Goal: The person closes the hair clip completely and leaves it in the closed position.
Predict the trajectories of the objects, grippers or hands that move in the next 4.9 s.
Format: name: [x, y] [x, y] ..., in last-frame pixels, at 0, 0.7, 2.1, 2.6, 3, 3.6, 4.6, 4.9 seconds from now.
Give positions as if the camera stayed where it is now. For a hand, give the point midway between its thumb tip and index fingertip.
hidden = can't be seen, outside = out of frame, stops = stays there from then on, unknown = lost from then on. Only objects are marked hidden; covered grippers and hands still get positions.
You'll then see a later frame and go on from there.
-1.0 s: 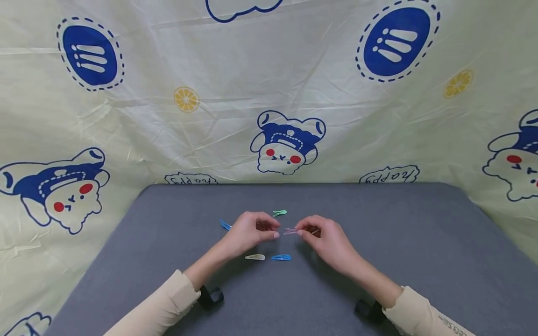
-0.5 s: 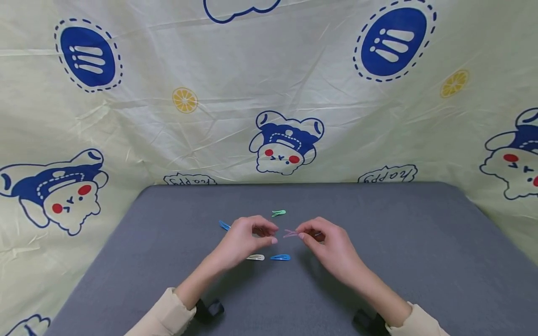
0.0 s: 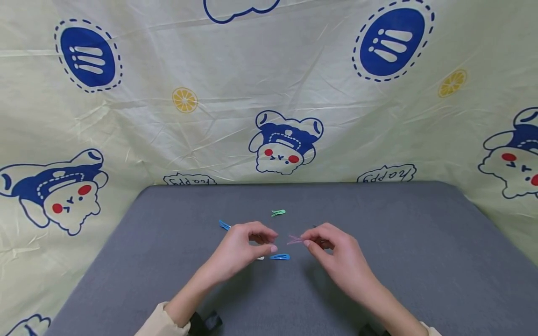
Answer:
pink hair clip: [295, 240] [295, 249] [290, 252] [291, 266] [292, 256] [292, 258] [293, 256] [297, 252]
left hand: [287, 242] [291, 250] [294, 253] [295, 264] [296, 258] [293, 258] [296, 257] [301, 253]
right hand: [311, 241] [310, 249] [305, 252] [306, 263] [307, 253] [303, 256] [305, 259] [310, 256]

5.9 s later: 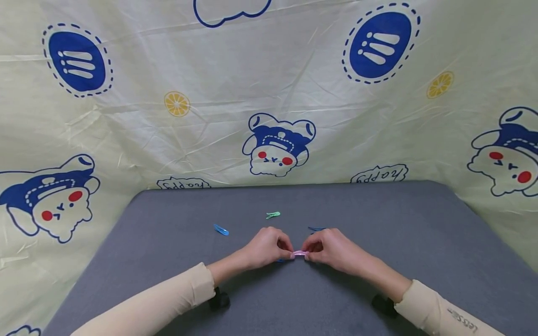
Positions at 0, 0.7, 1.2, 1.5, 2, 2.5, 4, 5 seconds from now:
left hand: [303, 254] [305, 257] [304, 258] [298, 252] [284, 232] [275, 216] stops
right hand: [312, 254] [315, 256] [318, 254] [318, 248] [310, 234] [298, 218] [285, 213] [287, 216]

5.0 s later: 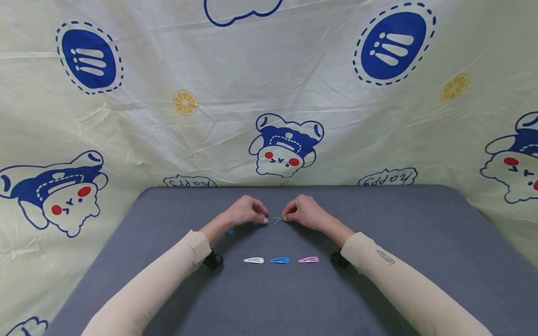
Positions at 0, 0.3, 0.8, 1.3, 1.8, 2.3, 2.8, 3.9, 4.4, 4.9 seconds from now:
green hair clip: [278, 219] [278, 220] [279, 219] [282, 218] [285, 220] [285, 228] [289, 235] [285, 252] [283, 252] [283, 259]
left hand: [277, 217] [277, 218] [282, 221] [280, 218] [280, 219] [281, 228] [284, 237] [291, 254] [289, 252] [288, 257]
right hand: [292, 217] [293, 218] [294, 219] [297, 218] [299, 221] [300, 230] [304, 236] [301, 253] [298, 253] [296, 259]

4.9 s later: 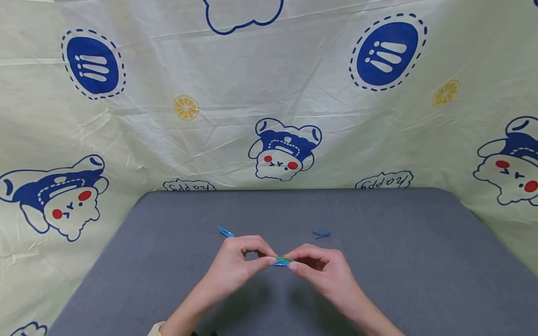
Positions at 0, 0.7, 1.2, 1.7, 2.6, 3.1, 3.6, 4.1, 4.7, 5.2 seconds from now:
green hair clip: [283, 259] [286, 259] [285, 258] [275, 262] [260, 274] [253, 274] stops
left hand: [288, 258] [291, 260] [288, 260] [278, 265] [262, 274] [255, 274] [255, 275] [254, 276] [251, 273] [243, 255]
right hand: [296, 259] [300, 259] [298, 257] [287, 265] [274, 275] [268, 276] [268, 277] [267, 279] [269, 277] [262, 263]

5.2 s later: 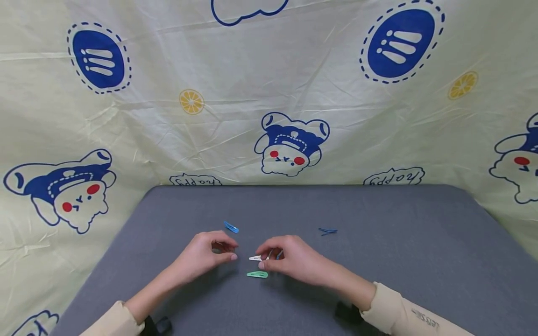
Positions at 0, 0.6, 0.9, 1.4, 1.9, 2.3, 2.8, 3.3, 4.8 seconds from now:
blue hair clip: [231, 227] [231, 227] [231, 227] [231, 227] [231, 227] [229, 227] [229, 231] [230, 230] [243, 219]
left hand: [248, 251] [232, 230] [226, 222] [226, 221] [228, 222] [229, 222] [228, 223] [228, 223] [235, 220]
right hand: [267, 260] [259, 236] [256, 226] [252, 221] [247, 225] [243, 227] [244, 230] [246, 229] [258, 218]

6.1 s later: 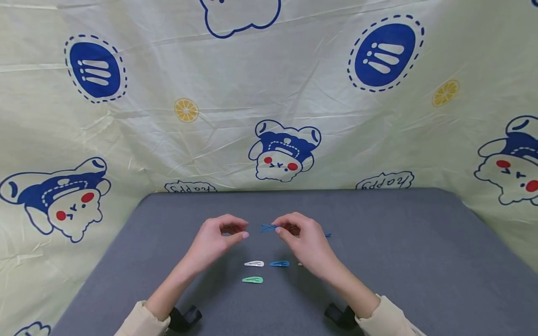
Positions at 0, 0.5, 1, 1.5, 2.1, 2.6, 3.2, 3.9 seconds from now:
blue hair clip: [268, 228] [277, 238] [282, 247] [281, 251] [277, 255] [277, 255] [278, 256] [279, 261]
left hand: [258, 230] [271, 239] [278, 249] [283, 254] [284, 257] [282, 256] [283, 258] [284, 262]
right hand: [284, 227] [293, 237] [299, 246] [296, 250] [291, 255] [290, 254] [292, 256] [293, 259]

